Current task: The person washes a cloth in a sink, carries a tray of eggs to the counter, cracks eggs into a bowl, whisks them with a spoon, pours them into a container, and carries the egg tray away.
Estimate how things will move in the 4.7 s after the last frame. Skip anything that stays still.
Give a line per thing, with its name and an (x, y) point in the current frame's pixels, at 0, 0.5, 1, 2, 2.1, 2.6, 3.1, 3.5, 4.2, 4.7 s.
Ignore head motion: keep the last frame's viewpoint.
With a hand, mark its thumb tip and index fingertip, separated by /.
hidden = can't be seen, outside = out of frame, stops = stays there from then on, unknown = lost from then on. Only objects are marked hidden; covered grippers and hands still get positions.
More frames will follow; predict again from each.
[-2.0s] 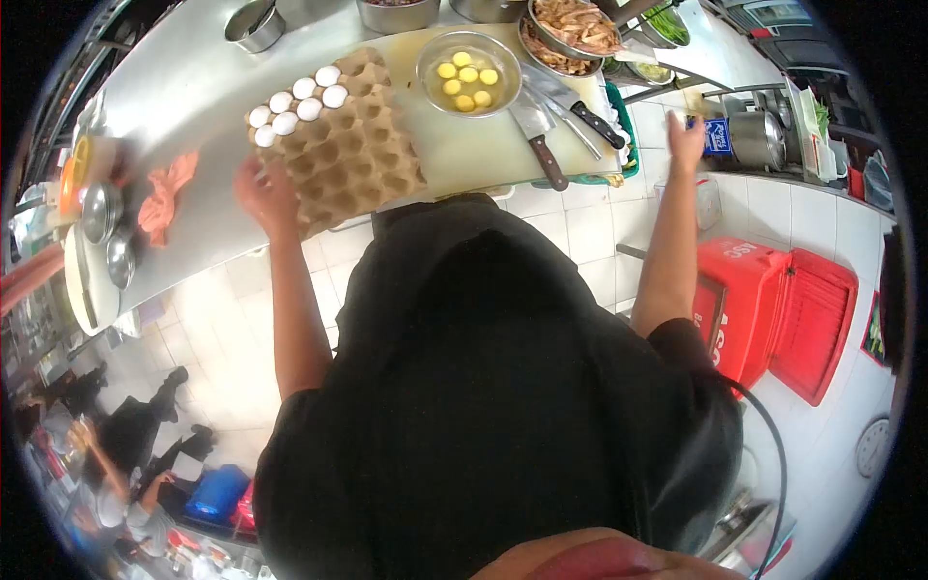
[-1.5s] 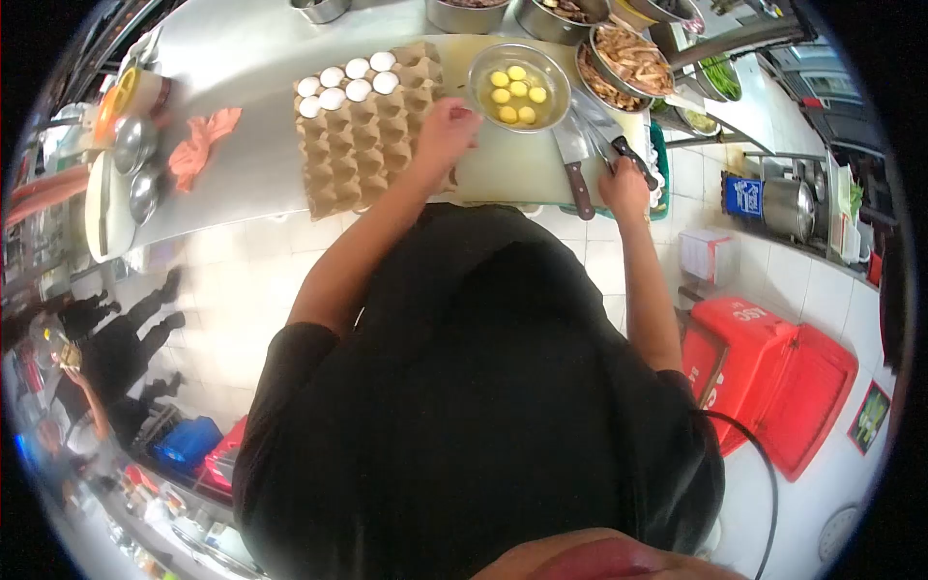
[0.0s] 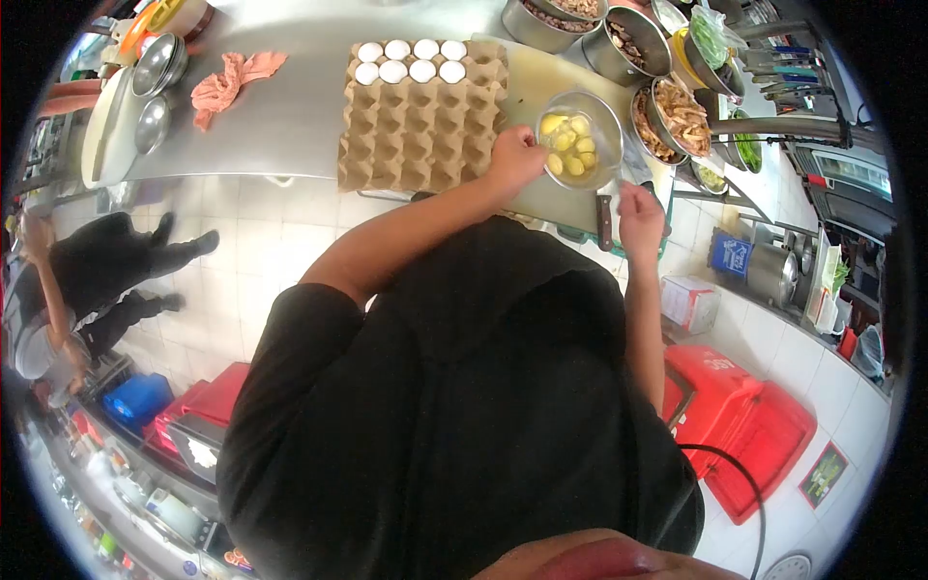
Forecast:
steel mixing bowl: (579, 141) (577, 145) (572, 142) (572, 142) (575, 144) (569, 138) (562, 132) (566, 128) stops
metal spoon: (616, 174) (612, 176) (585, 179) (598, 190) (615, 176) (583, 179) (573, 187) (593, 176) (616, 185) (643, 203)
left hand: (543, 152)/(537, 155) (536, 154)/(532, 157) (533, 151)/(528, 154) (534, 151)/(528, 155) (534, 151)/(527, 155) (528, 149)/(523, 151) (523, 140)/(517, 143) (525, 139)/(521, 140) (524, 137)/(519, 138) (520, 139)/(520, 133)
right hand: (618, 193)/(615, 189) (613, 197)/(605, 198) (609, 195)/(606, 195) (610, 198)/(605, 196) (610, 197)/(605, 195) (605, 193)/(602, 191) (604, 195)/(600, 194) (614, 186)/(611, 186) (633, 213)/(633, 197) (652, 229)/(652, 221)

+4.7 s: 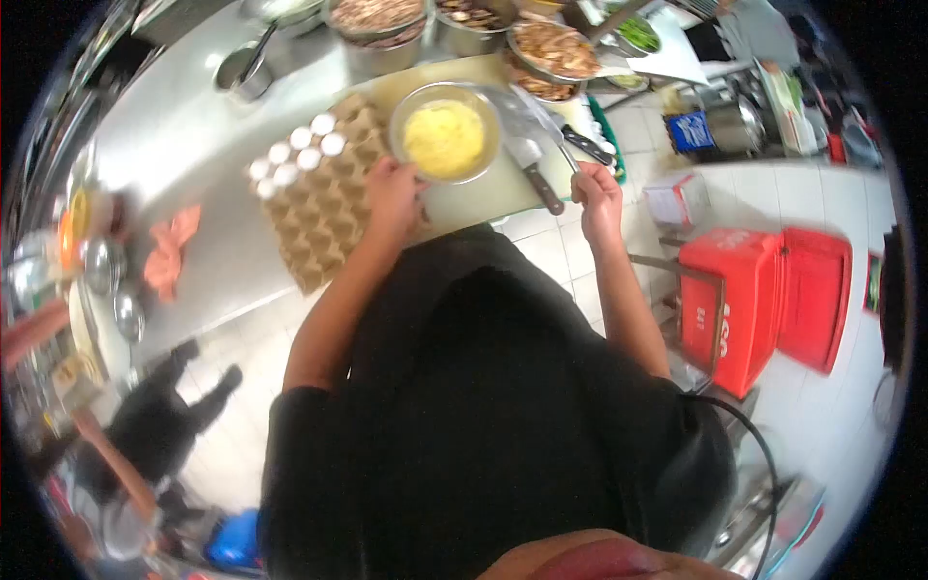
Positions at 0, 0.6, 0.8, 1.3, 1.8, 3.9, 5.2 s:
steel mixing bowl: (445, 133) (459, 120) (461, 122) (453, 132) (437, 47) (234, 2) hidden
metal spoon: (566, 152) (609, 69) hidden hidden hidden hidden hidden
broad knife with brown wooden handle: (529, 165) (529, 165) (529, 165) (529, 165) (529, 165) hidden (512, 152)
left hand: (418, 170)/(416, 163) (432, 155)/(428, 155) (440, 158)/(434, 159) (427, 174)/(420, 179) (354, 210)/(357, 206) (359, 373)/(356, 375) (281, 237)/(264, 231)
right hand: (581, 175)/(578, 167) (615, 79)/(613, 75) (604, 60)/(604, 57) (512, 126)/(510, 135) (500, 42)/(494, 47) outside/(264, 3) (528, 191)/(533, 168)

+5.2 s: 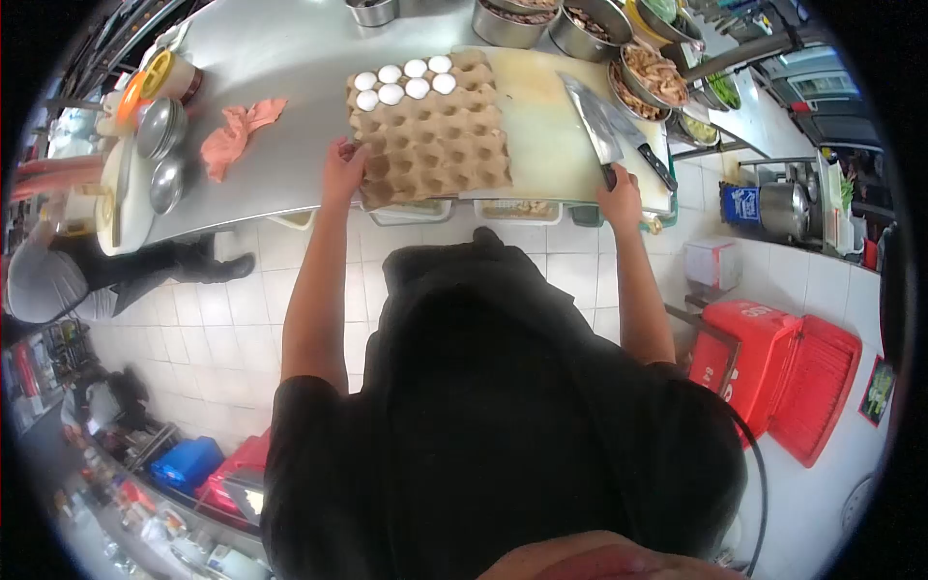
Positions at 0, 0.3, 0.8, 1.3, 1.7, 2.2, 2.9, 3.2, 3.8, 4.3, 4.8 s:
cardboard tray of white eggs: (431, 129) (434, 139) (397, 181) (384, 194) (396, 194) (407, 196) (404, 198) (394, 196) (400, 184) (414, 179) (431, 172)
broad knife with brown wooden handle: (600, 146) (600, 153) (552, 153) (571, 192) (728, 256) (672, 247) (635, 201) (566, 119) (592, 92) (592, 92) hidden
left hand: (365, 147)/(347, 139) (373, 164)/(351, 157) (338, 212)/(331, 203) (330, 219)/(331, 205) (346, 225)/(341, 207) (357, 221)/(353, 209) (353, 234)/(340, 212) (349, 230)/(338, 210) (368, 218)/(350, 208) (404, 225)/(378, 220) (437, 220)/(406, 226)
right hand: (606, 184)/(615, 166) (603, 187)/(611, 167) (560, 193)/(560, 169) (589, 226)/(580, 217) (704, 260)/(717, 257) (655, 250)/(669, 251) (629, 240)/(639, 219) (570, 153)/(576, 130) (439, 136)/(433, 124) (443, 130)/(423, 114) (435, 77)/(417, 83)

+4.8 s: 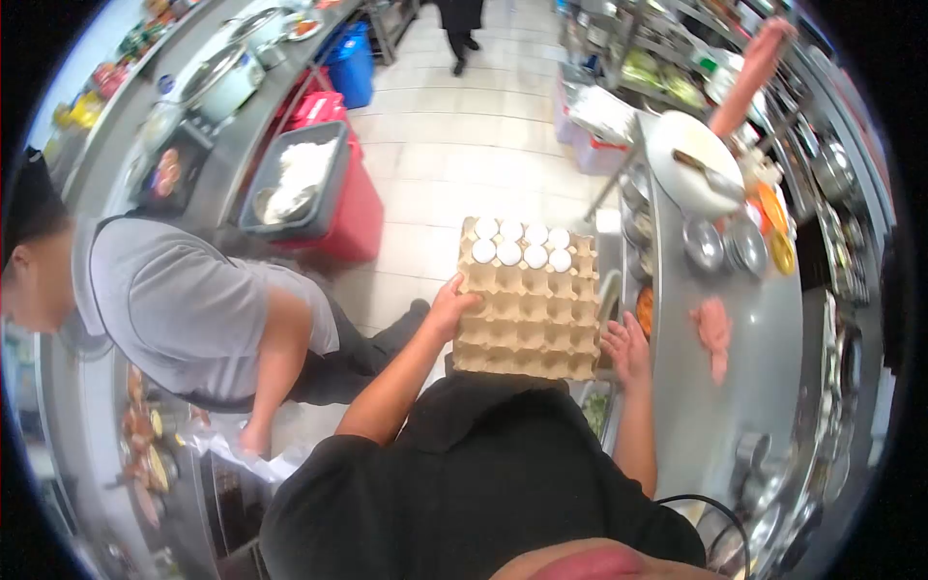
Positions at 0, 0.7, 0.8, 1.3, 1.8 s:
cardboard tray of white eggs: (528, 299) (507, 318) (509, 318) (518, 312) (516, 319)
left hand: (479, 300)/(478, 275) (483, 347)/(451, 333) (488, 349)/(456, 336) (506, 354)/(470, 357) (517, 367)/(480, 379)
right hand: (630, 324)/(624, 315) (561, 277)/(546, 271) (561, 273)/(546, 267) (600, 296)/(574, 305) (596, 299)/(570, 302)

